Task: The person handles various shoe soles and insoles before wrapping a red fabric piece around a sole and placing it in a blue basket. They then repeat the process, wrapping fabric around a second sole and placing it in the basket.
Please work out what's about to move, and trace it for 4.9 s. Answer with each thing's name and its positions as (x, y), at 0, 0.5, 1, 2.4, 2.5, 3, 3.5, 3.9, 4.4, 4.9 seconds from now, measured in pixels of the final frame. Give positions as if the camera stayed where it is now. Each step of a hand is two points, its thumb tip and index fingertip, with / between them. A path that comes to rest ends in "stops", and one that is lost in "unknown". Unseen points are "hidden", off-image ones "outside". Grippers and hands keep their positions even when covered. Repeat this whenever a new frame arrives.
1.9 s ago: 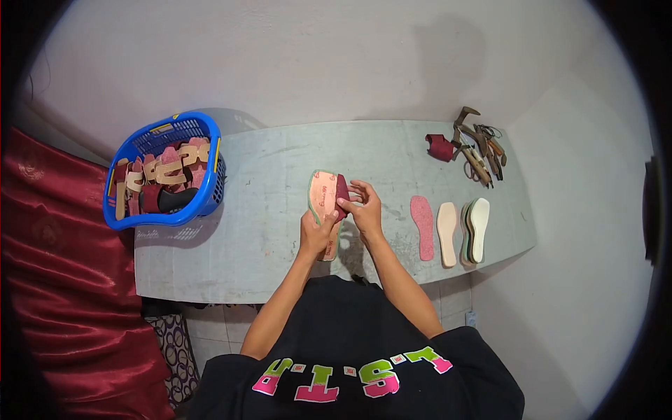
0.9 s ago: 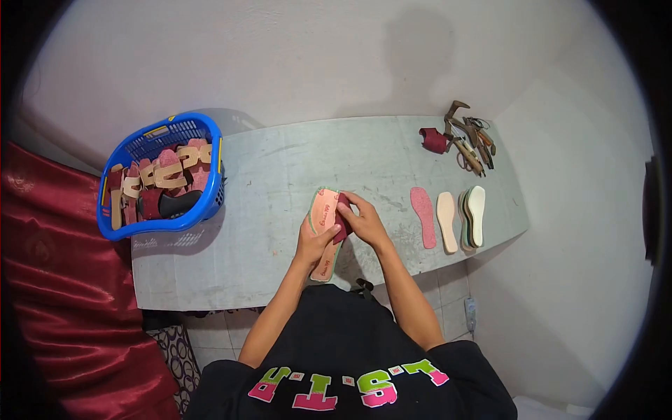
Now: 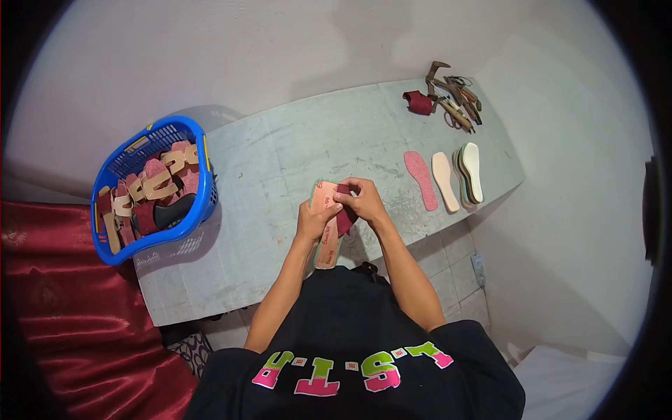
green sole with pink printed underside: (328, 223) (347, 200) (363, 190) (348, 197) (343, 197) (329, 196) (329, 191) (329, 191) (330, 192) (329, 186)
dark red fabric strap: (345, 209) (361, 187) (375, 174) (347, 170) (343, 170) (326, 165) (330, 160) (331, 162) (335, 163) (332, 157)
left hand: (341, 206)/(338, 200) (357, 185)/(350, 176) (381, 187)/(370, 177) (337, 169)/(331, 166) (340, 174)/(332, 168) (320, 167)/(308, 161) (322, 160)/(315, 156) (320, 157)/(318, 156) (324, 161)/(319, 157) (327, 162)/(318, 151)
right hand: (335, 195)/(339, 192) (347, 165)/(348, 167) (360, 155)/(362, 160) (354, 185)/(357, 184) (349, 184)/(353, 185) (330, 177)/(334, 186) (328, 174)/(331, 185) (328, 173)/(327, 182) (329, 173)/(327, 178) (333, 170)/(325, 171)

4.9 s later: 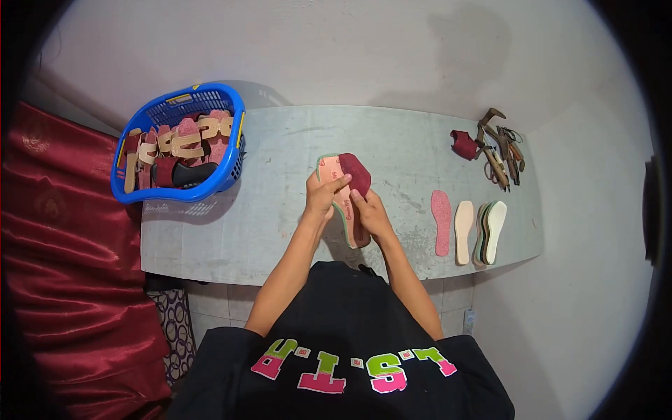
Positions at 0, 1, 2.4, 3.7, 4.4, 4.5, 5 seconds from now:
green sole with pink printed underside: (344, 202) (345, 209) (404, 193) (380, 195) (352, 189) stops
dark red fabric strap: (357, 174) (359, 180) (386, 163) (390, 171) (364, 165) (363, 165) (358, 161)
left hand: (350, 178)/(345, 165) (344, 171)/(342, 168) (362, 161)/(367, 158) (367, 180)/(355, 174) (342, 175)/(333, 155) (344, 174)/(343, 150) (341, 173)/(338, 152)
right hand: (353, 187)/(346, 186) (348, 188)/(346, 184) (416, 185)/(409, 177) (392, 187)/(397, 185) (361, 184)/(383, 163) (366, 183)/(383, 157) (362, 183)/(364, 159)

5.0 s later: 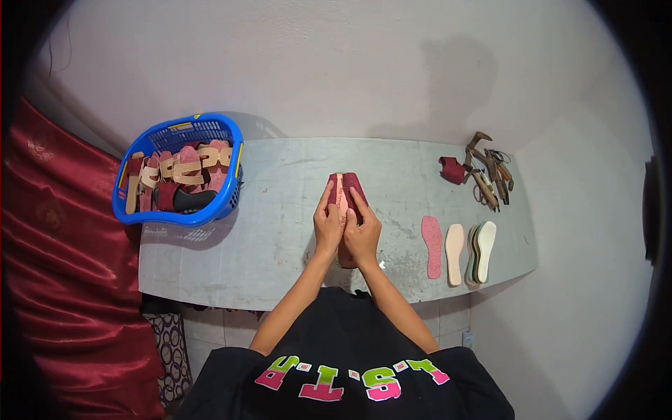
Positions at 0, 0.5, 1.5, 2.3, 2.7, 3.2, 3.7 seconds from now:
green sole with pink printed underside: (345, 217) (352, 221) (303, 224) (322, 238) (333, 244) (347, 241) (305, 227)
dark red fabric strap: (349, 190) (356, 195) (303, 200) (323, 206) (328, 213) (347, 214) (308, 198)
left hand: (333, 202)/(330, 182) (345, 209)/(346, 186) (304, 217)/(298, 193) (315, 221)/(319, 208) (321, 231)/(318, 216) (334, 226)/(335, 210) (299, 215)/(301, 199)
right hand: (352, 210)/(354, 189) (362, 212)/(364, 191) (300, 242)/(296, 216) (331, 228)/(333, 219) (345, 230)/(341, 225) (354, 233)/(355, 223) (315, 217)/(317, 210)

